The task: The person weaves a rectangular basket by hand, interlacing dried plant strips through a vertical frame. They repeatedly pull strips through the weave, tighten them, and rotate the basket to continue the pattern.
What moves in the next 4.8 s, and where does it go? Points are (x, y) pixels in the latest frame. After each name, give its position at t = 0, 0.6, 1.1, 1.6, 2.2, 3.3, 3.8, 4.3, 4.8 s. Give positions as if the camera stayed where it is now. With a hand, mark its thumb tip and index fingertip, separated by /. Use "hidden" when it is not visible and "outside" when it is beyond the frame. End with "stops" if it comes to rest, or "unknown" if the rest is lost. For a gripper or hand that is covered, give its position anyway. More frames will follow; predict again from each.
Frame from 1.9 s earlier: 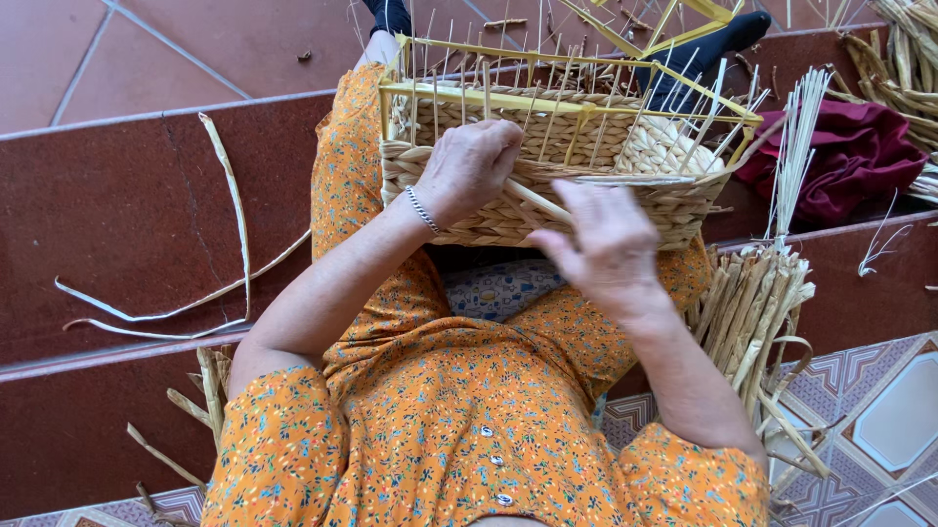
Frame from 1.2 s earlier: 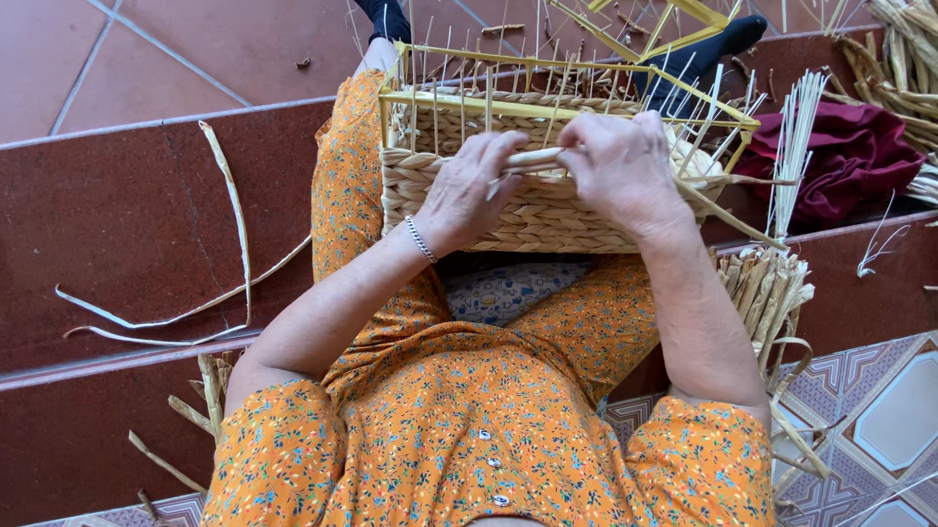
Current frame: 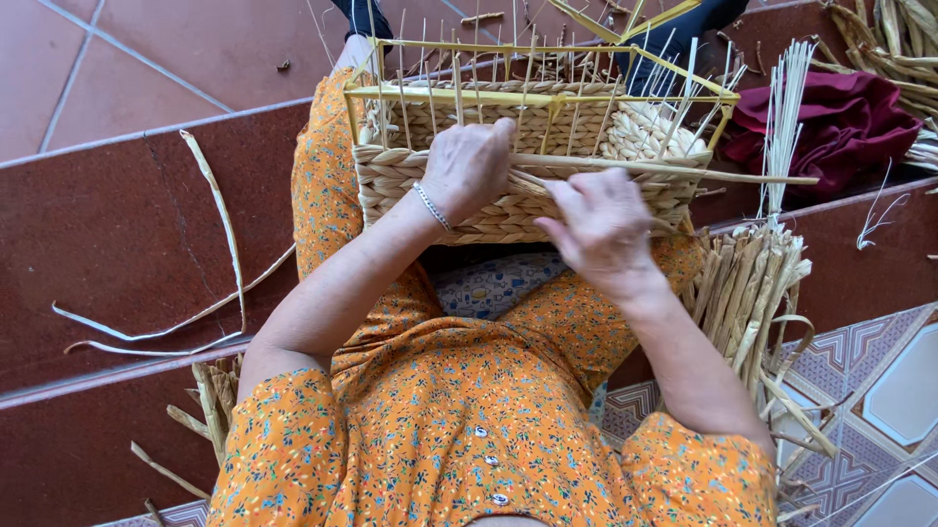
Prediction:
dried plant weaving strips: (557, 173) (544, 183) (538, 188) (553, 192) (579, 159) (541, 133) (539, 140) (558, 166) (571, 184)
left hand: (493, 146)/(498, 141) (524, 202)/(515, 176) (509, 182)/(512, 175) (524, 146)/(522, 120) (523, 184)/(532, 147) (524, 172)/(535, 155) (361, 149)/(352, 134) (366, 153)/(360, 146) (363, 154)/(356, 145)
right hand: (548, 217)/(555, 186) (558, 158)/(567, 157) (536, 161)/(560, 158) (561, 179)/(588, 170) (597, 144)/(598, 141) (568, 135)/(555, 113) (552, 139)/(552, 141) (571, 164)/(558, 174) (600, 174)/(580, 184)

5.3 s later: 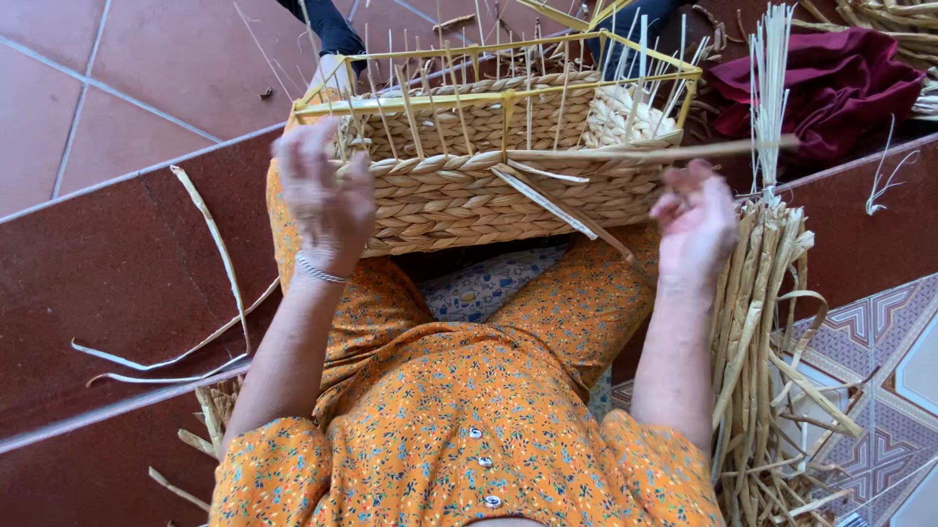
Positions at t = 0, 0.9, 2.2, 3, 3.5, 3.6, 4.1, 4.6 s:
rectangular woven basket with yellow frame: (492, 152) (504, 150) (504, 153) (483, 156) (456, 145) (446, 148) (445, 158) (408, 152)
dried plant weaving strips: (572, 173) (566, 170) (559, 175) (565, 176) (539, 170) (522, 182) (532, 206) (519, 206)
left hand: (360, 147)/(338, 126) (527, 170)/(534, 155) (535, 170)/(528, 154) (292, 164)/(243, 130) (287, 133)/(252, 104) (279, 114)/(247, 84) (285, 122)/(265, 100) (273, 126)/(258, 101)
right hand: (712, 177)/(690, 167) (562, 186)/(569, 167) (559, 155)/(578, 150) (629, 177)/(669, 184) (598, 168)/(622, 186) (580, 192)/(607, 209) (606, 214)/(618, 224) (686, 231)/(694, 235)

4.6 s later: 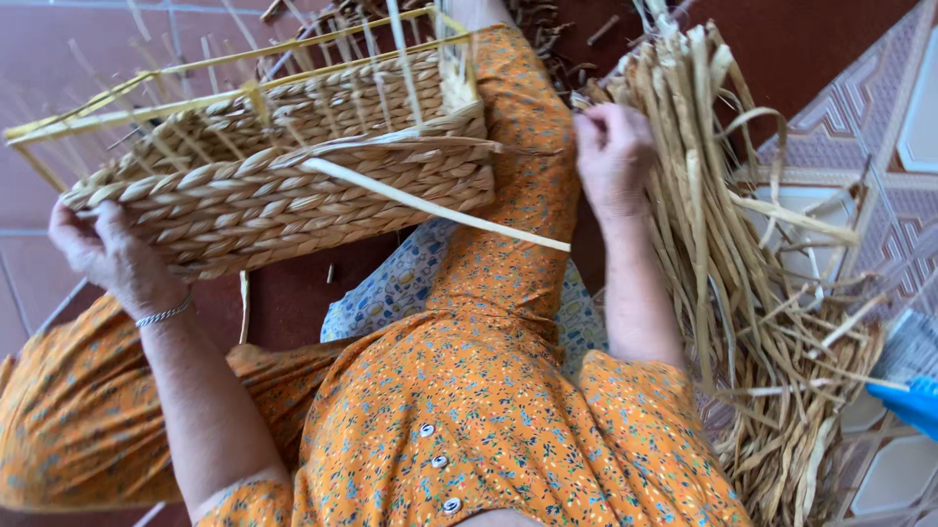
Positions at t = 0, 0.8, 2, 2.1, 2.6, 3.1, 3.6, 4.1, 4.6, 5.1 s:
dried plant weaving strips: (403, 168) (395, 150) (408, 140) (406, 132) (410, 131) (415, 161) (448, 146) (427, 128) (408, 125) (428, 146)
left hand: (110, 204)/(81, 186) (312, 139)/(298, 123) (363, 130)/(359, 126) (346, 132)/(357, 118) (364, 144)/(347, 126) (360, 127)/(334, 94) (378, 126)/(385, 117) (403, 159)/(390, 140) (382, 155)/(371, 139) (377, 104)/(359, 81)
right hand: (583, 116)/(592, 117) (433, 134)/(449, 129) (407, 166)/(421, 156) (399, 130)/(416, 117) (408, 101)/(421, 94) (401, 146)/(427, 137) (436, 176)/(444, 162) (421, 106)/(430, 101) (403, 131)/(430, 111) (428, 130)/(444, 124)

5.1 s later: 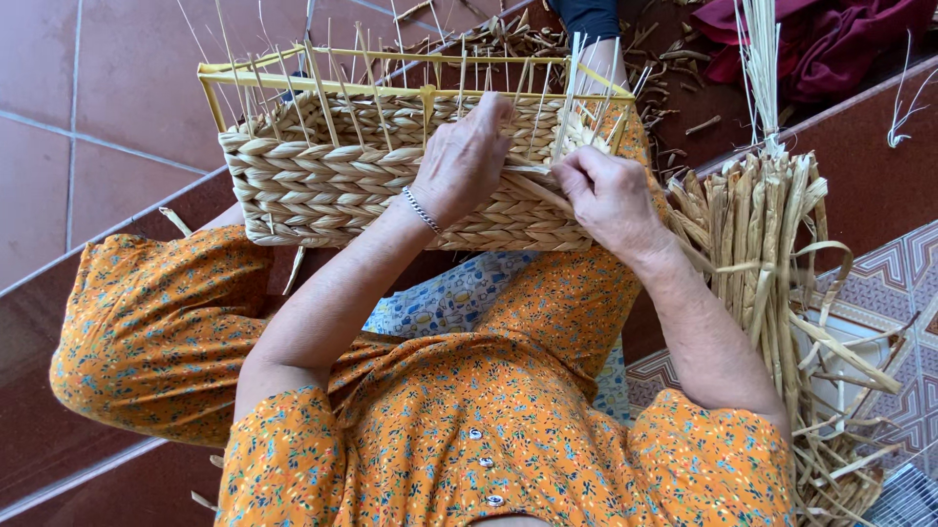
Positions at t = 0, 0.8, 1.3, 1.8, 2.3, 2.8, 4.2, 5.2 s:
rectangular woven basket with yellow frame: (413, 152) (411, 150) (409, 154) (407, 158) (412, 161) (439, 152) (416, 151) (411, 155)
dried plant weaving strips: (535, 181) (540, 168) (557, 191) (542, 167) (541, 185) (571, 218) (569, 195) (570, 184)
left hand: (505, 135)/(500, 112) (506, 190)/(530, 146) (520, 181)/(519, 169) (518, 177)/(511, 152) (518, 154)/(512, 149) (520, 148)/(530, 122) (508, 173)/(514, 166) (525, 154)/(521, 106)
right hand: (547, 168)/(561, 167) (536, 179)/(547, 154) (544, 166)/(563, 166) (534, 183)/(534, 142) (531, 174)/(550, 175) (637, 274)/(633, 282) (594, 177)/(605, 161) (562, 220)/(586, 200)

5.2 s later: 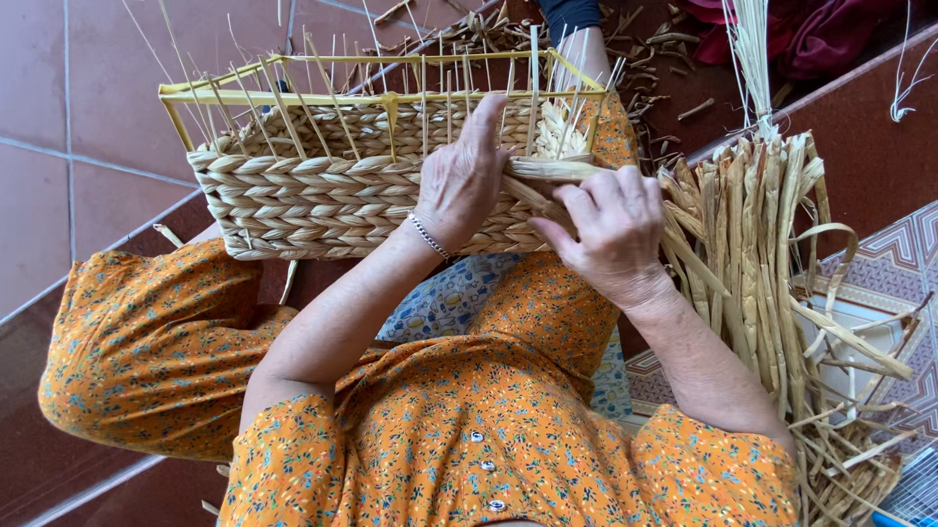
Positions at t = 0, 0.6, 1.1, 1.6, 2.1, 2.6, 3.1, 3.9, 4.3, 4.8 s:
dried plant weaving strips: (550, 179) (554, 176) (577, 188) (564, 203) (577, 185) (579, 190) (575, 175) (594, 180) (598, 165) (596, 162)
left hand: (502, 151)/(493, 102) (502, 181)/(528, 149) (536, 169)/(534, 145) (522, 165)/(517, 156) (530, 148)/(530, 96) (540, 167)/(516, 146) (532, 157)/(523, 165) (555, 160)/(546, 150) (549, 158)/(561, 145) (582, 183)/(549, 168)
right hand: (544, 216)/(566, 195) (564, 187)/(580, 178) (576, 156)/(580, 152) (546, 176)/(578, 179) (571, 214)/(586, 202) (586, 203)/(596, 178) (592, 138)/(610, 145) (602, 188)/(628, 180) (609, 147)/(618, 150) (605, 143)/(602, 148)

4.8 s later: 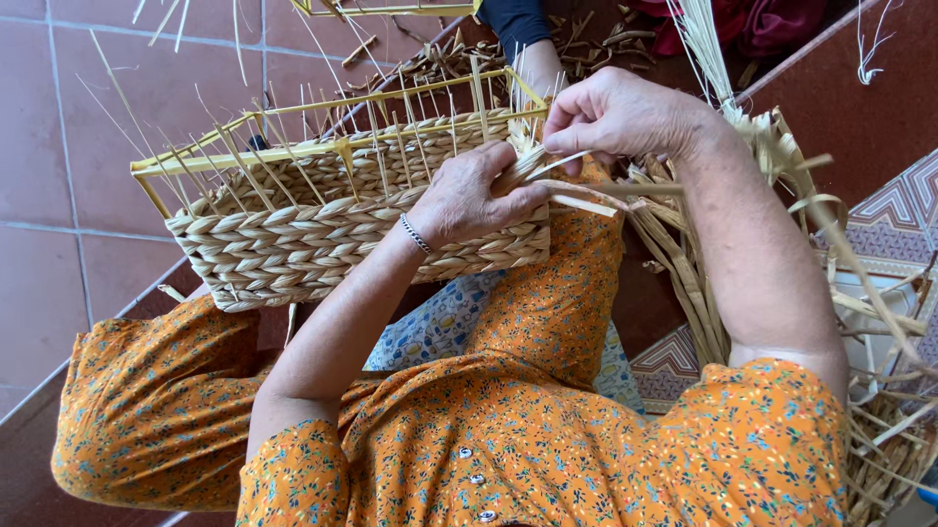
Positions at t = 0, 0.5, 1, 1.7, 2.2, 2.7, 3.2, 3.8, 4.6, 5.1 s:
dried plant weaving strips: (550, 168) (553, 167) (549, 170) (544, 191) (551, 175) (566, 152) (564, 143) (551, 135) (553, 136) (558, 148)
left hand: (538, 190)/(508, 180) (533, 192)/(506, 177) (516, 199)/(514, 181) (510, 153)/(494, 149) (512, 146)/(495, 113) (490, 168)/(476, 160) (533, 148)/(523, 143) (540, 172)/(525, 144) (490, 277)/(502, 258) (454, 270)/(458, 263)
right hand: (553, 149)/(553, 153) (556, 146)/(547, 135) (537, 163)/(551, 150) (536, 177)/(563, 185) (536, 213)/(542, 187) (544, 154)/(550, 141) (570, 133)/(584, 130) (538, 120)/(537, 98) (575, 139)/(575, 118) (577, 128)/(564, 136)

